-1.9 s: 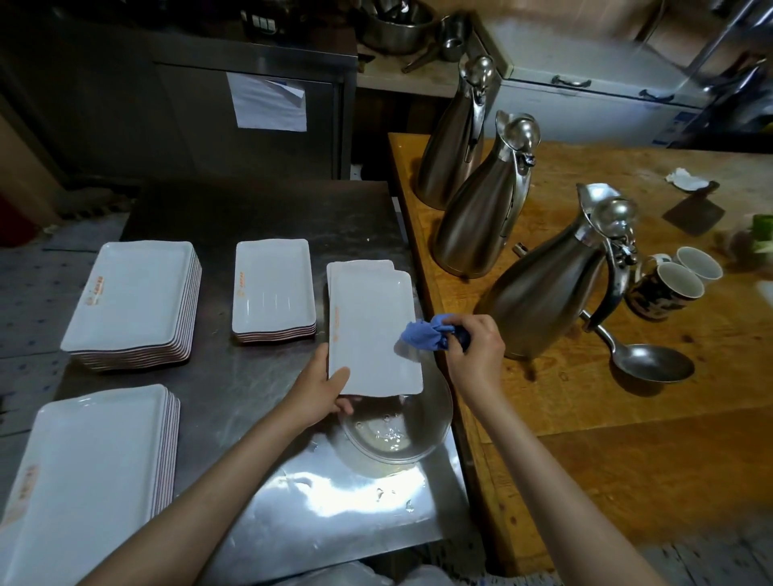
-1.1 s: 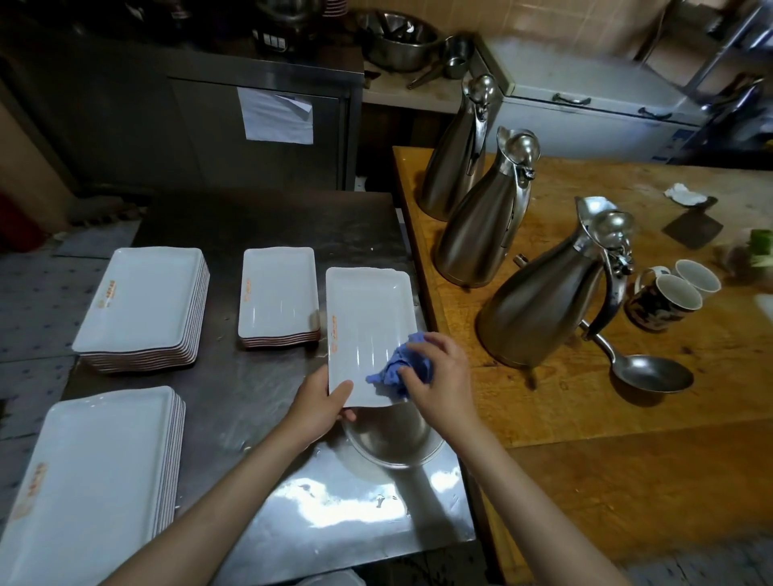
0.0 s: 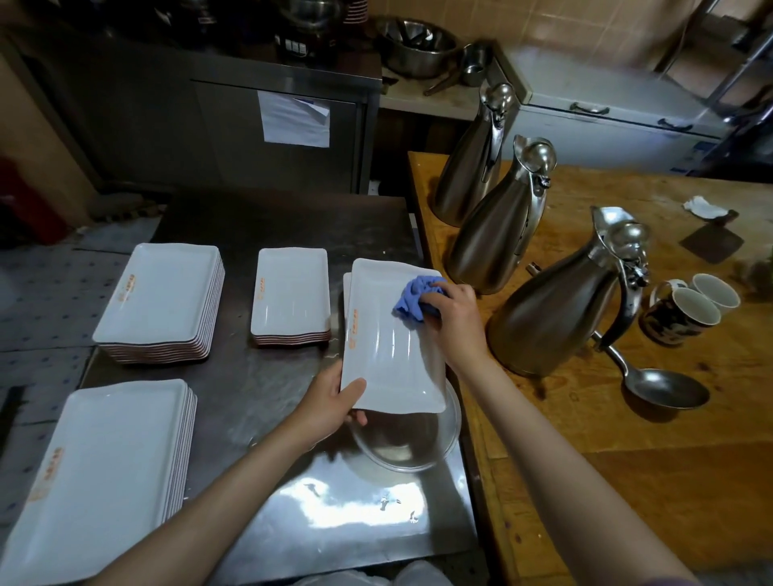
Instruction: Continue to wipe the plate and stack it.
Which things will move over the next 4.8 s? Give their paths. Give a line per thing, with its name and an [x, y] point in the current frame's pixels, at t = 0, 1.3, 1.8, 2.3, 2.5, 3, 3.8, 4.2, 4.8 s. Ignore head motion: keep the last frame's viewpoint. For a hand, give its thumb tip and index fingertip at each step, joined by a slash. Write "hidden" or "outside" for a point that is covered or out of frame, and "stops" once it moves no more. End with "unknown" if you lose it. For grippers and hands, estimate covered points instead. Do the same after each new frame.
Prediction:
blue cloth: [419, 297] [383, 296] [358, 357] [370, 378] [378, 377] [370, 362] [353, 325] stops
small white rectangular plate: [394, 337] [395, 353] [386, 335] [374, 325] [370, 325] [353, 323] [293, 319] [290, 319] [288, 298]
left hand: [363, 379]/[370, 363] [368, 388]/[373, 368] [366, 389]/[366, 361] [366, 393]/[360, 356] [358, 392]/[353, 355] [339, 378]/[335, 351] [277, 353]/[279, 344] [274, 349]/[277, 344] [278, 347]/[272, 350]
right hand: [425, 311]/[418, 297] [396, 298]/[395, 278] [380, 356]/[363, 342] [387, 385]/[375, 373] [392, 381]/[383, 371] [394, 363]/[382, 354] [379, 323]/[366, 309] stops

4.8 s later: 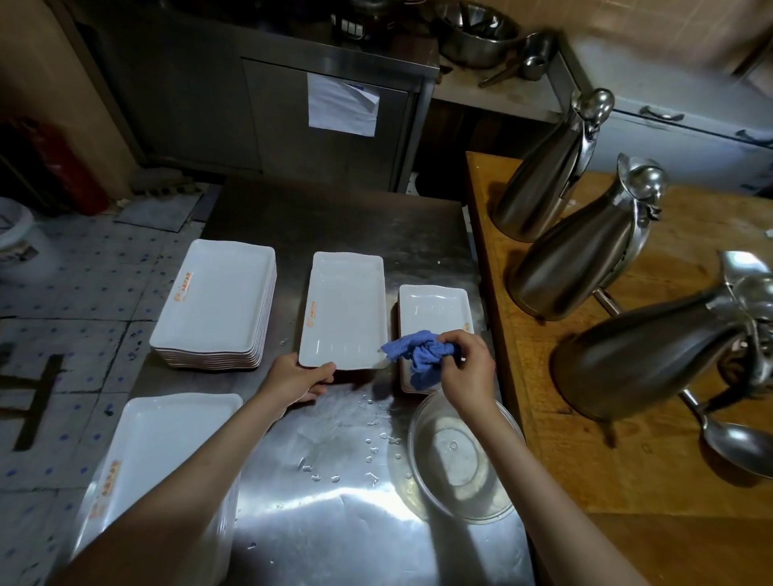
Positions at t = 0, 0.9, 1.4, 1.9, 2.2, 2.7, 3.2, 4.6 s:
blue cloth: [420, 355] [448, 362] [483, 360] [488, 361] [493, 365] [502, 370] [511, 370] [522, 376]
small white rectangular plate: [435, 321] [435, 321] [435, 321] [444, 336] [443, 341] [443, 336] [450, 321] [455, 375]
left hand: [334, 365]/[327, 366] [362, 370]/[354, 383] [419, 369]/[400, 394] [411, 372]/[395, 373] [401, 375]/[397, 367] [402, 366]/[400, 356] [413, 355]/[411, 346] [403, 411]/[406, 387]
right hand: [449, 357]/[435, 341] [477, 363]/[466, 346] [512, 363]/[501, 345] [516, 365]/[504, 345] [522, 367]/[511, 349] [532, 373]/[520, 354] [541, 372]/[532, 354] [553, 383]/[545, 362]

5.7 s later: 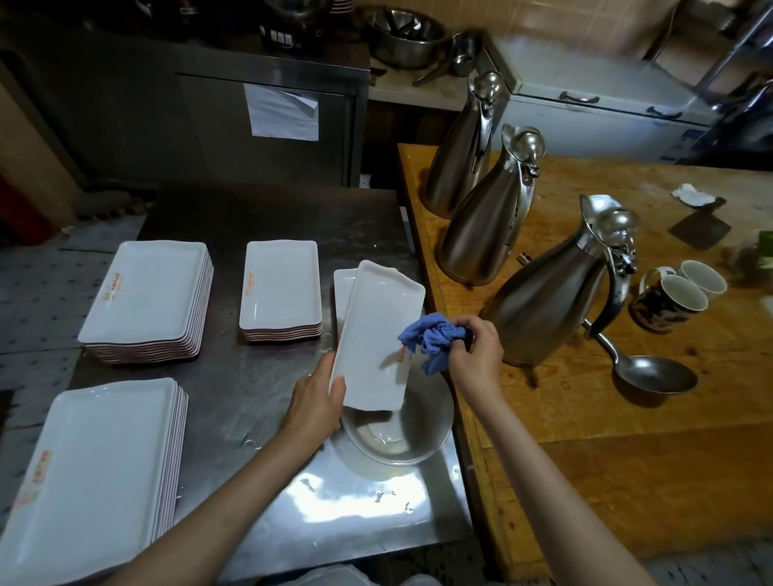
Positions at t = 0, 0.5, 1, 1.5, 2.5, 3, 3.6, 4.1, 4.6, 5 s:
blue cloth: [432, 338] [411, 363] [396, 367] [389, 371] [420, 290] [425, 287] [404, 293] [385, 317] [386, 312] [366, 334]
small white rectangular plate: [377, 336] [370, 333] [374, 333] [381, 332] [395, 342] [398, 345] [401, 366] [395, 350] [393, 340] [392, 337]
left hand: [336, 373]/[341, 353] [344, 370]/[343, 349] [341, 371]/[351, 362] [346, 370]/[357, 359] [357, 373]/[371, 370] [363, 374]/[375, 368] [369, 383]/[378, 365] [368, 383]/[369, 361] [368, 379]/[368, 358] [373, 383]/[370, 357]
right hand: [460, 339]/[448, 322] [429, 362]/[414, 344] [408, 353]/[407, 330] [402, 386]/[395, 376] [431, 303]/[432, 282] [433, 294]/[438, 275] [416, 298]/[418, 281] [410, 318]/[396, 295] [387, 321]/[398, 289] [383, 341]/[372, 327]

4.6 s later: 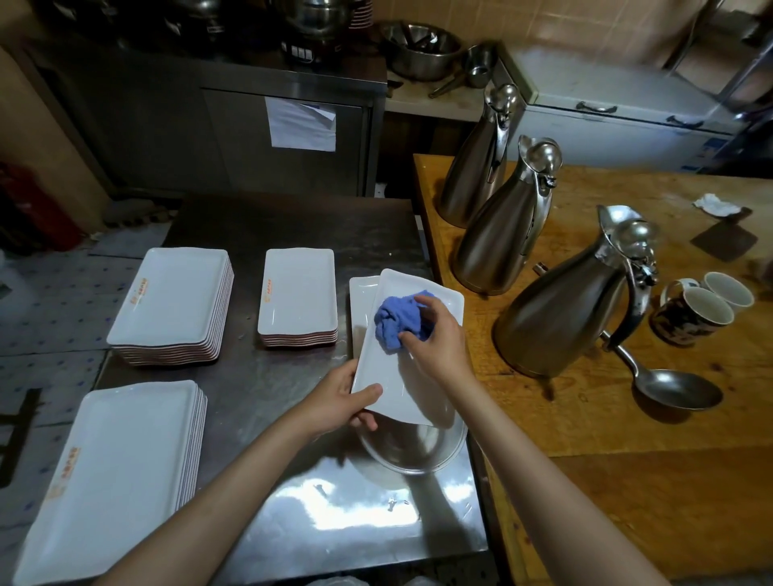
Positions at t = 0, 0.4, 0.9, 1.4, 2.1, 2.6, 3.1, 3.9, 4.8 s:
blue cloth: [401, 320] [381, 342] [376, 369] [391, 379] [390, 342] [378, 327] [369, 327] [369, 332] [401, 333]
small white rectangular plate: [408, 348] [407, 345] [398, 340] [391, 335] [349, 326] [311, 322] [295, 320] [298, 292] [297, 287]
left hand: [382, 386]/[382, 366] [387, 390]/[385, 364] [383, 394]/[381, 368] [374, 387]/[370, 361] [333, 380]/[329, 354] [293, 363]/[296, 351] [277, 353]/[279, 349] [290, 340]/[286, 342] [355, 353]/[341, 363]
right hand: [402, 329]/[413, 297] [398, 349]/[387, 334] [408, 375]/[388, 371] [423, 380]/[405, 382] [414, 358]/[403, 345] [405, 339]/[390, 324] [393, 339]/[379, 323] [391, 341]/[379, 326] [421, 343]/[408, 328]

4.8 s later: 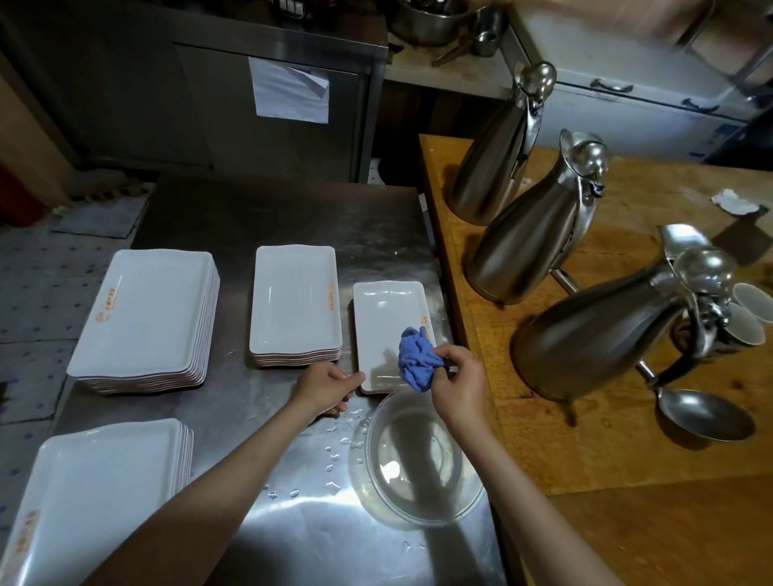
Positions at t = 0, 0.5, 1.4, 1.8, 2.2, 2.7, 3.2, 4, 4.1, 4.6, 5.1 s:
blue cloth: [418, 359] [435, 368] [440, 370] [443, 370] [450, 367] [463, 361] [463, 369] [465, 384] [465, 384] [466, 388] [463, 392]
small white rectangular plate: [391, 330] [398, 333] [395, 334] [399, 324] [402, 318] [399, 349] [400, 377] [416, 402] [418, 401] [431, 399] [434, 403]
left hand: [363, 374]/[348, 386] [377, 369]/[356, 382] [363, 367]/[360, 361] [368, 355]/[364, 350] [365, 347]/[365, 339] [365, 384]/[361, 364] [363, 403]/[354, 380] [366, 418]/[361, 388] [366, 416]/[362, 387] [367, 406]/[369, 375] [365, 402]/[367, 374]
right hand: [440, 370]/[428, 354] [457, 382]/[443, 366] [459, 386]/[447, 368] [464, 385]/[453, 368] [469, 380]/[458, 366] [483, 375]/[474, 358] [483, 381]/[474, 364] [484, 395]/[475, 380] [484, 396]/[476, 381] [485, 400]/[477, 382] [485, 406]/[471, 390]

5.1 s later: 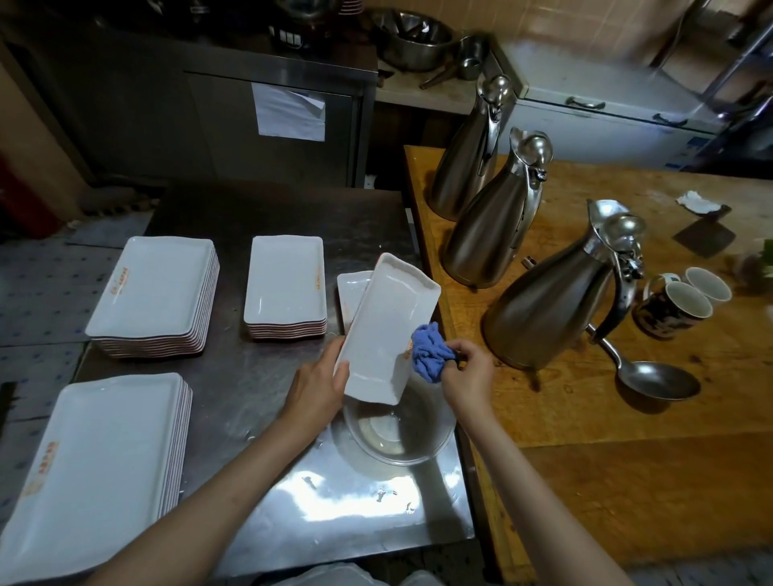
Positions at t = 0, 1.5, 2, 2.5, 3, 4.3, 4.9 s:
blue cloth: [430, 352] [385, 364] [403, 332] [414, 293] [410, 291] [361, 362] [376, 359]
small white rectangular plate: [386, 329] [370, 325] [377, 324] [385, 339] [381, 340] [376, 324] [360, 322]
left hand: [341, 357]/[345, 335] [345, 365]/[350, 347] [348, 366]/[351, 349] [353, 375]/[361, 356] [352, 373]/[358, 358] [360, 379]/[358, 349] [355, 384]/[347, 351]
right hand: [449, 364]/[437, 350] [388, 387]/[385, 365] [416, 352]/[412, 331] [424, 301]/[421, 283] [424, 296]/[423, 275] [391, 367]/[367, 360] [401, 362]/[379, 333]

